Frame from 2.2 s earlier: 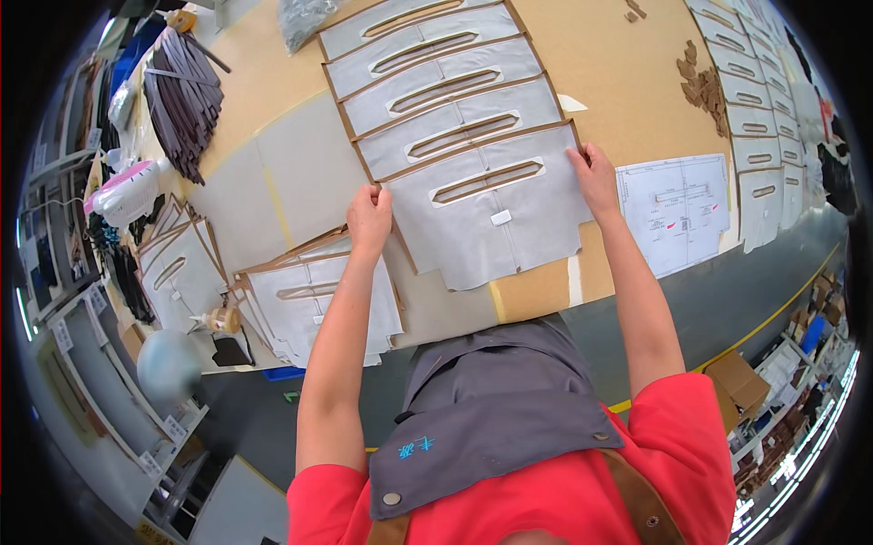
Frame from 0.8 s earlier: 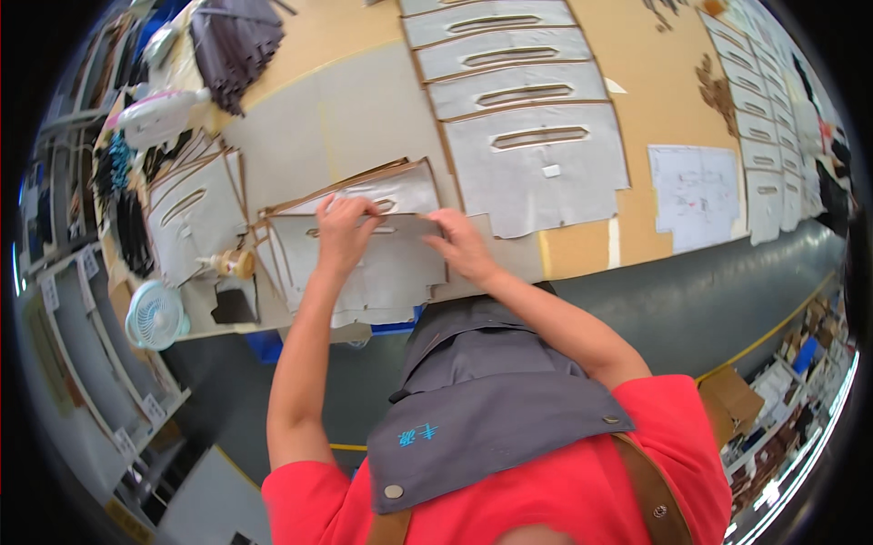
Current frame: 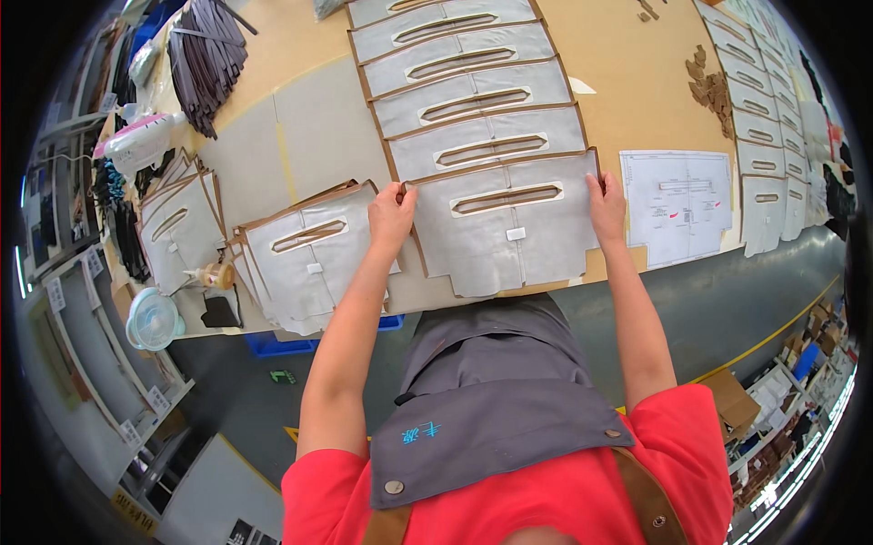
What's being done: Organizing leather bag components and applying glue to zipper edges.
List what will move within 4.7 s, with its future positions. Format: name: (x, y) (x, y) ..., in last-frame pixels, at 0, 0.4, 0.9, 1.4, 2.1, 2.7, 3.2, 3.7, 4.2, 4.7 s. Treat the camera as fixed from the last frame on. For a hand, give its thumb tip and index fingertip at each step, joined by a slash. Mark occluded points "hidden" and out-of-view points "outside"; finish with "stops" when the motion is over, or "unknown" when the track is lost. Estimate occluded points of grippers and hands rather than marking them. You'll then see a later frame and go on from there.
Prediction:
gray bag panel with brown trim and slot: (312, 253) (312, 253) (327, 253) (338, 291) (522, 266) (490, 265) stops
gray bag panel with brown trim and slot: hidden hidden hidden (302, 277) (302, 277) (318, 268) (334, 259) (330, 265) (307, 270) (288, 122)
amber glue squeeze bottle: (217, 277) (217, 277) (217, 277) (217, 277) (217, 277) (217, 277) (224, 264) (219, 296) stops
left hand: (416, 187)/(407, 197) (361, 199)/(351, 185) (323, 220)/(320, 215) (273, 262)/(270, 253) (427, 233)/(410, 219) (270, 278)/(256, 276) (232, 254)/(230, 260) (230, 285)/(219, 298) (258, 256)/(253, 247) (231, 121)/(233, 124)
right hand: (591, 176)/(597, 183) (606, 175)/(618, 165) (446, 243)/(454, 212) (411, 278)/(408, 266) (608, 219)/(622, 211) (364, 237)/(360, 221) (371, 227)/(359, 210) (376, 229)/(377, 214) (367, 213)/(360, 200) (343, 46)/(350, 43)

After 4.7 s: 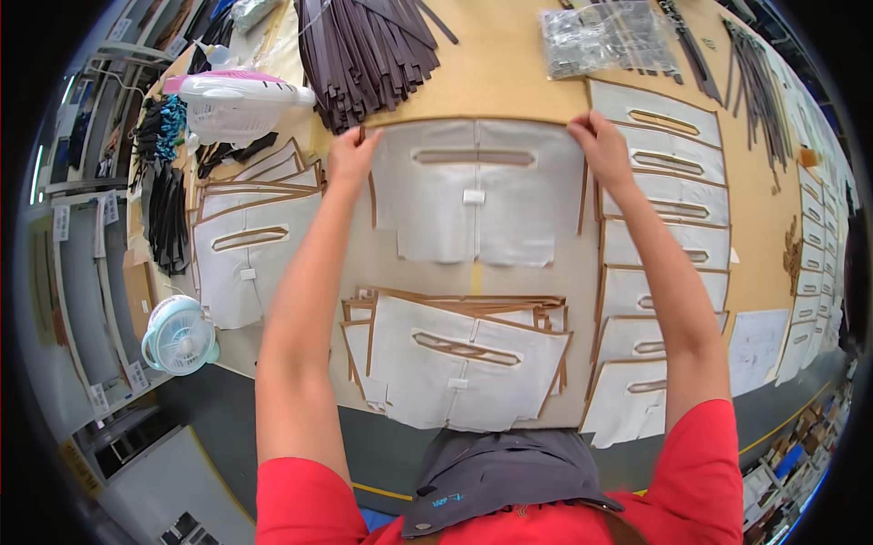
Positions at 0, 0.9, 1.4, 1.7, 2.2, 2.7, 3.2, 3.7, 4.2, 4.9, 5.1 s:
gray bag panel with brown trim and slot: (475, 180) (488, 132) (484, 120) stops
gray bag panel with brown trim and slot: (462, 368) (462, 368) (470, 365) (470, 363) (481, 210) (485, 186) (478, 185) stops
gray bag panel with brown trim and slot: hidden hidden hidden (443, 369) (443, 369) (443, 369) (443, 369) (444, 369) (467, 319) (490, 239) (486, 247)
left hand: (378, 136)/(376, 139) (412, 119)/(382, 110) (457, 324)/(456, 308) (429, 338)/(427, 334) (377, 160)/(374, 166) (394, 136)/(386, 141) (431, 306)/(427, 287) (424, 324)/(420, 303) (366, 275)/(361, 268) (405, 199)/(374, 181) (388, 316)/(364, 299)
right hand: (575, 127)/(577, 125) (577, 89)/(586, 78) (526, 325)/(529, 311) (546, 360)/(552, 349) (586, 160)/(587, 160) (569, 130)/(583, 135) (532, 285)/(532, 269) (526, 327)/(532, 325) (578, 255)/(577, 258) (592, 204)/(607, 192) (574, 312)/(590, 287)

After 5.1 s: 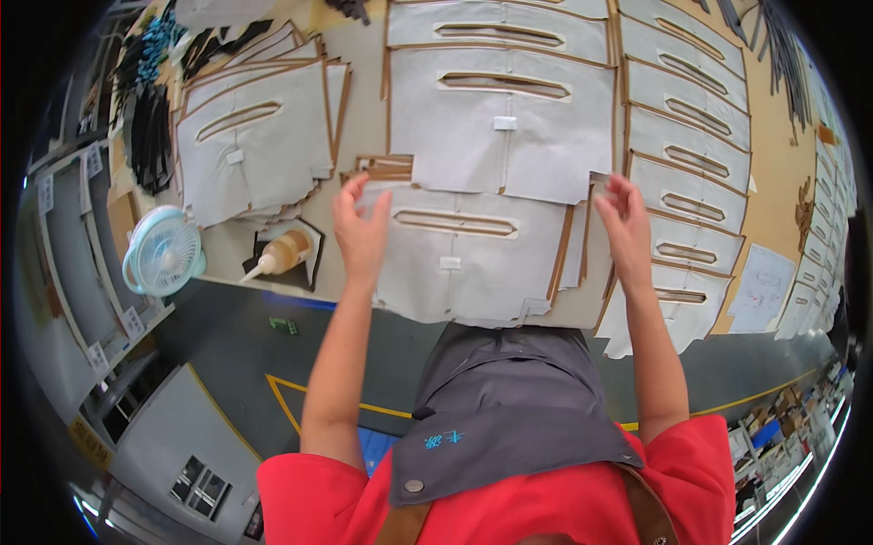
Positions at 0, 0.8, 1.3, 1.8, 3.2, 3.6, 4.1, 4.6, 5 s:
stack of gray bag panels: (461, 247) (461, 246) (480, 307) (216, 154) (244, 125) stops
gray bag panel with brown trim and slot: (453, 245) (459, 239) (481, 312) (211, 160) (322, 412) (486, 262) (463, 342) (492, 278) (492, 280)
left hand: (389, 193)/(362, 176) (395, 241)/(386, 225) (404, 334)/(394, 306) (142, 217)/(129, 198) (376, 235)/(425, 211) (406, 275)/(395, 259) (379, 255)/(363, 223) (394, 242)/(385, 223) (409, 265)/(414, 257)
right hand: (597, 196)/(612, 174) (554, 250)/(561, 235) (558, 305)/(567, 286) (364, 134)/(376, 102) (413, 405)/(404, 294) (600, 250)/(612, 221) (560, 380)/(556, 388) (603, 248)/(614, 224) (595, 228)/(605, 207)

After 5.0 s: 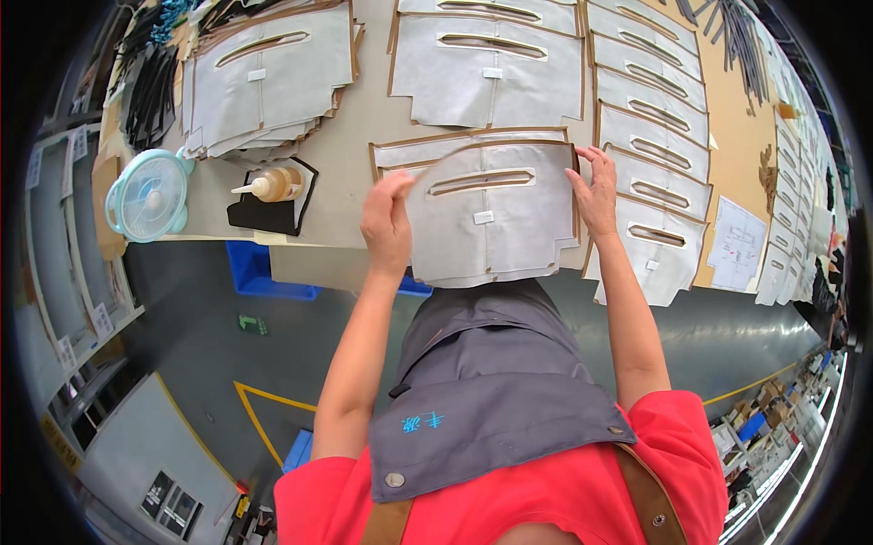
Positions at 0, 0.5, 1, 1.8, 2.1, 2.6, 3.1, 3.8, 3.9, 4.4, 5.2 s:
gray bag panel with brown trim and slot: (483, 202) (501, 255) (494, 258) (492, 254) (492, 256) (493, 287) (490, 277) (496, 263) (493, 262) (486, 262) (482, 207)
gray bag panel with brown trim and slot: (402, 173) (402, 173) (402, 173) (482, 193) (485, 194) (483, 229) (477, 217) (483, 218) (477, 216) (481, 215) (487, 130)
gray bag panel with brown trim and slot: (471, 138) (471, 138) (471, 138) (472, 147) (475, 147) (473, 172) (471, 169) (479, 169) (474, 169) (479, 170) (490, 85)
left hand: (402, 189)/(408, 177) (386, 256)/(383, 248) (402, 225)/(398, 231) (402, 221)/(387, 213) (403, 224)/(391, 221) (394, 258)/(395, 257) (396, 246)/(396, 246) (413, 239)/(396, 225) (405, 239)/(390, 228) (401, 242)/(391, 236) (395, 149)/(388, 143)
right hand: (573, 170)/(580, 150) (598, 195)/(592, 193) (576, 219)/(579, 226) (570, 203)/(586, 193) (569, 206)/(581, 197) (582, 239)/(584, 239) (574, 227)/(576, 228) (575, 224)/(585, 216) (570, 223)/(581, 220) (568, 230)/(572, 228) (574, 165)/(576, 167)

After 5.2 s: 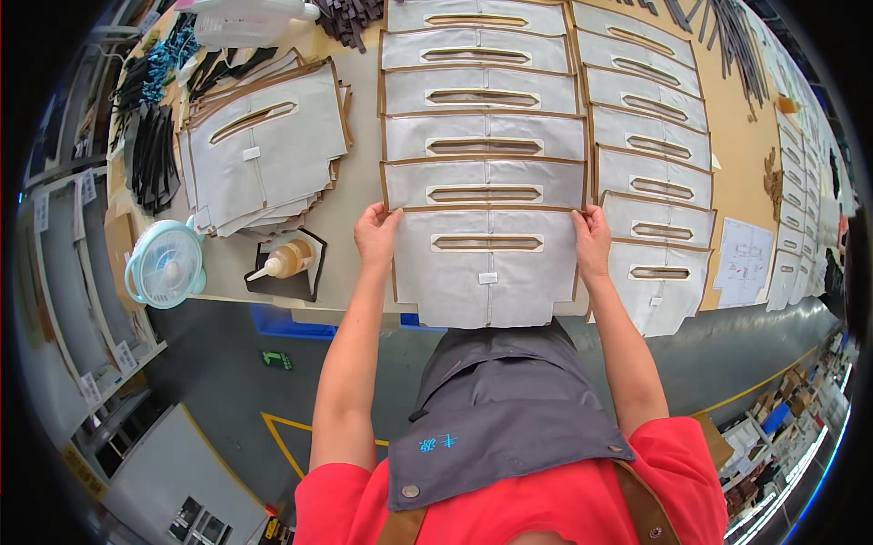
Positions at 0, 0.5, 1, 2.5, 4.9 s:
left hand: (399, 211)/(392, 203) (396, 208)/(388, 202) (398, 205)/(384, 199) (391, 211)/(367, 206) (287, 246)/(267, 252)

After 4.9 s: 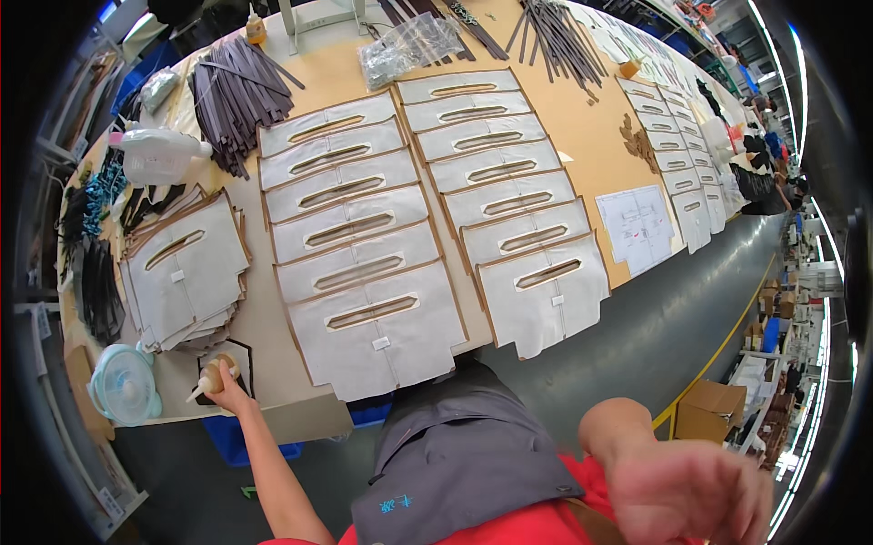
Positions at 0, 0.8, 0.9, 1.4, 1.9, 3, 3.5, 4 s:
amber glue squeeze bottle: (217, 375) (426, 370) (507, 358) (630, 340) (650, 265) (724, 308) (729, 305) (731, 271)
left hand: (220, 360)/(206, 371) (436, 365)/(398, 352) (517, 363)/(484, 341) (648, 359)/(627, 330) (730, 467)/(732, 448) (747, 446)/(752, 443) (762, 385)/(764, 381) (678, 258)/(674, 255)

